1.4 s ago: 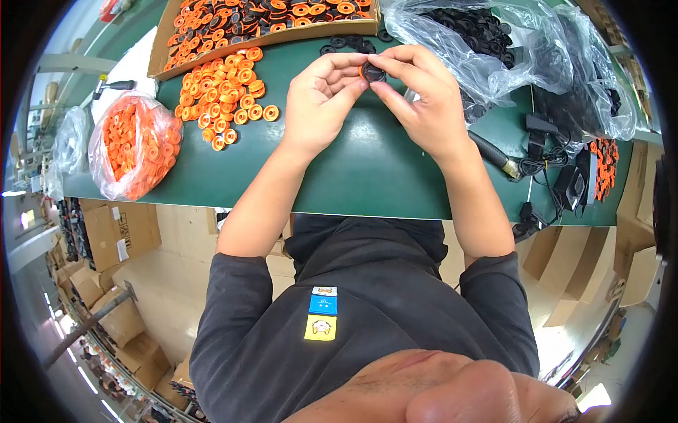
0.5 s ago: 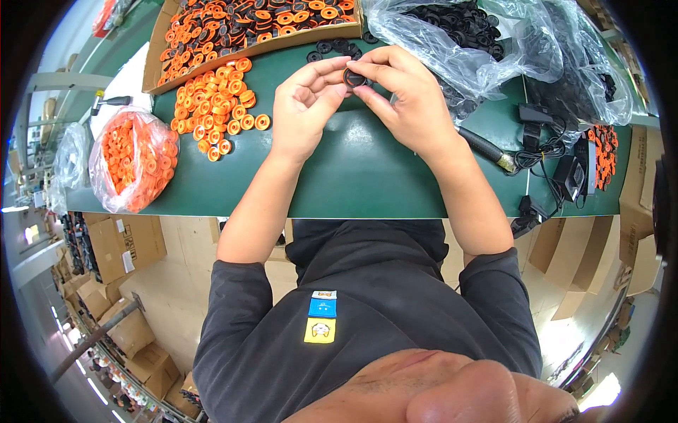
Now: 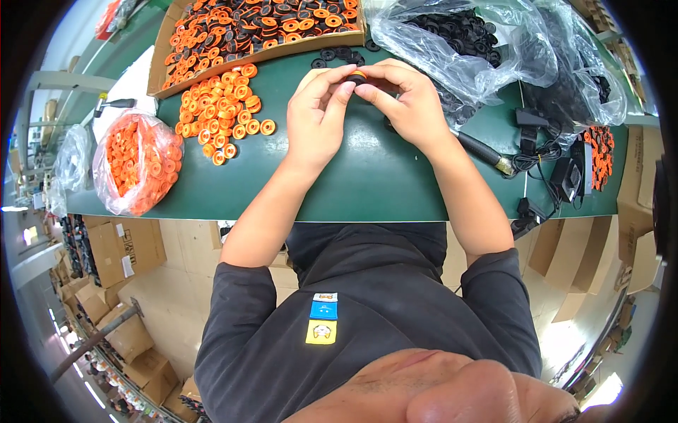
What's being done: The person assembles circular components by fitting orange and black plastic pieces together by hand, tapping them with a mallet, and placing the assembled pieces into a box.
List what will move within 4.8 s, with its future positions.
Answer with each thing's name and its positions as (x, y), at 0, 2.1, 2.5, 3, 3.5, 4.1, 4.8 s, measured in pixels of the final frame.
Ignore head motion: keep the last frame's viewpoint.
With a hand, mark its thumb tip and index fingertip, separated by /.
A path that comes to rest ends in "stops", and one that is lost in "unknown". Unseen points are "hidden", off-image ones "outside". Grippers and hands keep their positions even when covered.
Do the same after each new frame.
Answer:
mallet with black and yellow head: (465, 141) (369, 154) (376, 161) (384, 146) (429, 146) stops
orange plastic disc: (356, 76) hidden hidden (364, 135) (353, 120) hidden hidden
black plastic disc: (356, 81) hidden hidden (363, 133) (355, 117) hidden hidden
left hand: (351, 83)/(354, 67) (349, 103)/(357, 101) (348, 103)/(356, 102) (340, 116)/(354, 101) (357, 125)/(357, 110) (291, 130)/(281, 117) (317, 90)/(322, 78)
right hand: (358, 92)/(356, 73) (409, 171)/(409, 160) (416, 180)/(414, 166) (420, 163)/(420, 155) (455, 156)/(460, 144) (382, 54)/(376, 43) (363, 102)/(359, 81)

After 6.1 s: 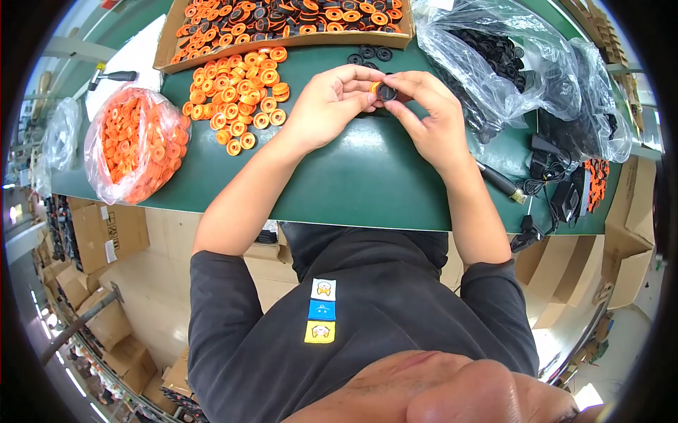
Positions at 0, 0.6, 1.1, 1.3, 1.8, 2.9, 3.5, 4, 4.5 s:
orange plastic disc: (377, 90) (377, 95) (377, 96) (379, 96) (380, 89) (384, 94) (388, 98) stops
left hand: (373, 94)/(382, 79) (369, 100)/(380, 81) (369, 102)/(378, 84) (370, 103)/(379, 84) (372, 96)/(378, 80) (379, 99)/(380, 87) (379, 93)/(386, 83) (384, 105)/(394, 83) (385, 110)/(392, 85)
right hand: (390, 105)/(388, 81) (385, 107)/(383, 82) (384, 109)/(382, 86) (384, 110)/(383, 88) (383, 107)/(384, 79) (387, 99)/(378, 95) (398, 89)/(382, 93) (403, 87)/(384, 88) (401, 89)/(386, 83)

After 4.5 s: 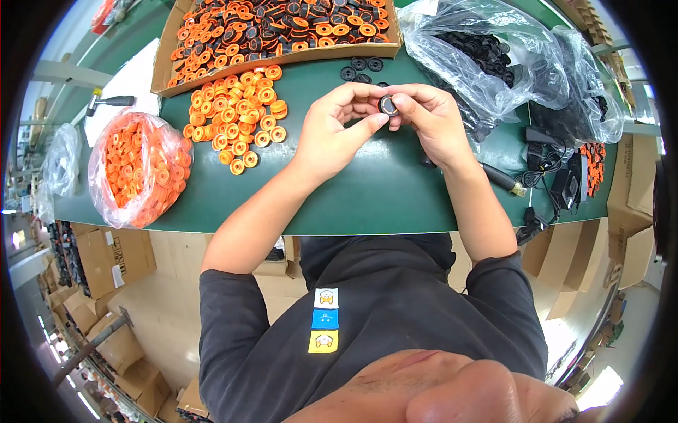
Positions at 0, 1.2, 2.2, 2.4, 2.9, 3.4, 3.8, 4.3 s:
mallet with black and yellow head: (486, 170) (454, 165) (426, 155) (414, 163) (437, 156) (434, 147) (471, 145) (485, 162)
orange plastic disc: (388, 106) (383, 147) (383, 147) (383, 147) (383, 147) (383, 147) (386, 137) (378, 111)
black plastic disc: (389, 105) (382, 145) (382, 145) (382, 145) (382, 145) (382, 145) (385, 138) (377, 114)
left hand: (382, 118)/(387, 94) (376, 125)/(381, 122) (367, 107)/(372, 105) (367, 107)/(373, 105) (366, 106)/(372, 105) (373, 129)/(374, 114) (387, 146)/(387, 132) (368, 116)/(371, 98)
right hand: (396, 97)/(381, 92) (458, 169)/(466, 166) (431, 167)/(437, 160) (426, 172)/(431, 166) (438, 168)/(443, 165) (434, 158)/(440, 155) (466, 147)/(473, 140) (390, 95)/(384, 77)

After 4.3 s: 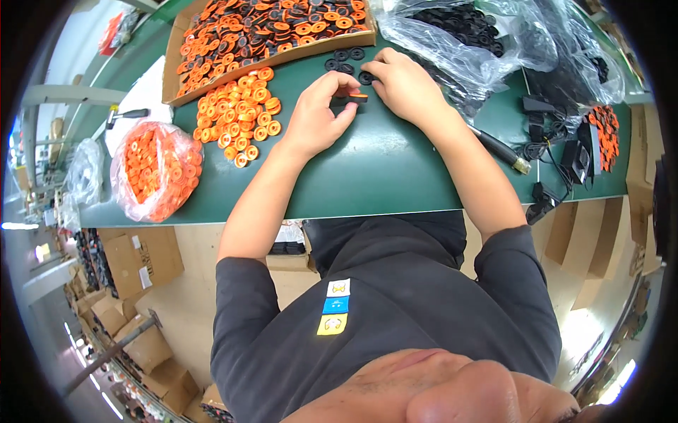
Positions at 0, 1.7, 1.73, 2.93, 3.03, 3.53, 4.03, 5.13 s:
orange plastic disc: hidden (354, 67) (355, 69) (369, 83) (368, 84) stops
black plastic disc: (366, 77) (383, 63) (384, 64) (373, 80) (372, 81) (372, 83) stops
left hand: (354, 103)/(353, 85) (352, 67)/(352, 57) (355, 69)/(356, 58) (369, 92)/(370, 74) (369, 92)/(369, 74) (368, 95)/(368, 74) (364, 95)/(365, 74) (363, 95)/(363, 70)
right hand: (377, 82)/(369, 66) (381, 74)/(376, 55) (383, 73)/(380, 55) (377, 93)/(372, 71) (377, 93)/(371, 71) (376, 95)/(369, 73) (374, 97)/(370, 74) (371, 97)/(368, 78)

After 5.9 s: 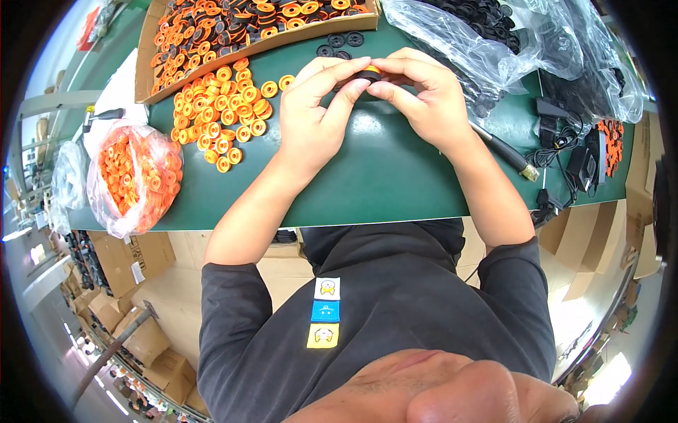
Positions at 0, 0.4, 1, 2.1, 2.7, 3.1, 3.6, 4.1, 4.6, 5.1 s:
mallet with black and yellow head: (481, 132) (481, 132) (481, 132) (455, 132) (407, 133) (408, 139) (407, 131) (422, 130) (470, 119) (493, 140)
orange plastic disc: (371, 70) (372, 73) (371, 80) (385, 117) (385, 117) (385, 117) (385, 117) (385, 117) (389, 114) (385, 95)
black plastic disc: (368, 76) (370, 80) (371, 83) (385, 114) (385, 114) (385, 114) (385, 114) (385, 114) (390, 112) (382, 95)
left hand: (361, 82)/(365, 62) (364, 87)/(368, 68) (366, 79)/(366, 67) (367, 82)/(371, 79) (366, 79)/(373, 73) (361, 76)/(371, 68) (361, 74)/(369, 65) (359, 75)/(368, 66) (385, 128)/(392, 105) (378, 110)/(384, 81)
right hand: (370, 90)/(368, 64) (372, 91)/(368, 73) (376, 78)/(367, 76) (470, 140)/(472, 129) (430, 141)/(425, 120) (427, 145)/(422, 126) (425, 139)/(422, 125) (436, 135)/(434, 124) (469, 120)/(471, 107) (386, 71)/(376, 50)

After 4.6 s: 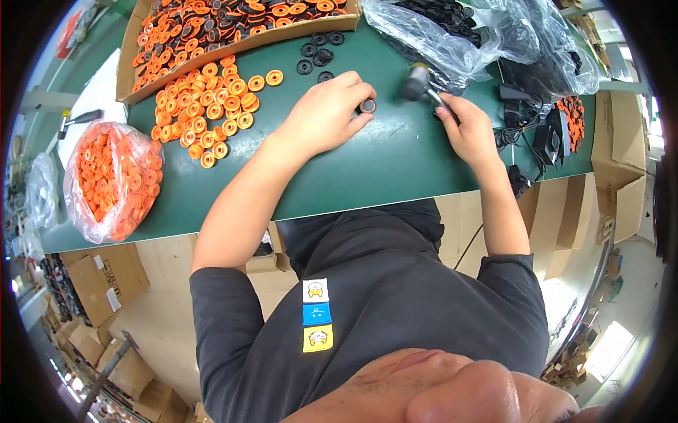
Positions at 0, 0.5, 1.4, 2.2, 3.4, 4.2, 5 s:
mallet with black and yellow head: (442, 105) (462, 120) stops
orange plastic disc: (367, 107) (366, 86) outside hidden hidden hidden hidden
black plastic disc: (368, 105) (364, 86) outside hidden hidden hidden hidden
orange plastic disc: (274, 77) (274, 77) (274, 77) (326, 28) (342, 55) (342, 60) hidden
left hand: (364, 119)/(370, 98) (361, 99)/(366, 73) (297, 12)/outside (317, 33)/(324, 21) (339, 63)/(345, 40) (343, 76)/(346, 45) (336, 64)/(336, 44)
right hand: (439, 108)/(441, 97) (363, 67)/(355, 48) (341, 77)/(324, 56) (350, 64)/(343, 51) (353, 69)/(351, 44) (353, 71)/(348, 48) (347, 75)/(343, 50)

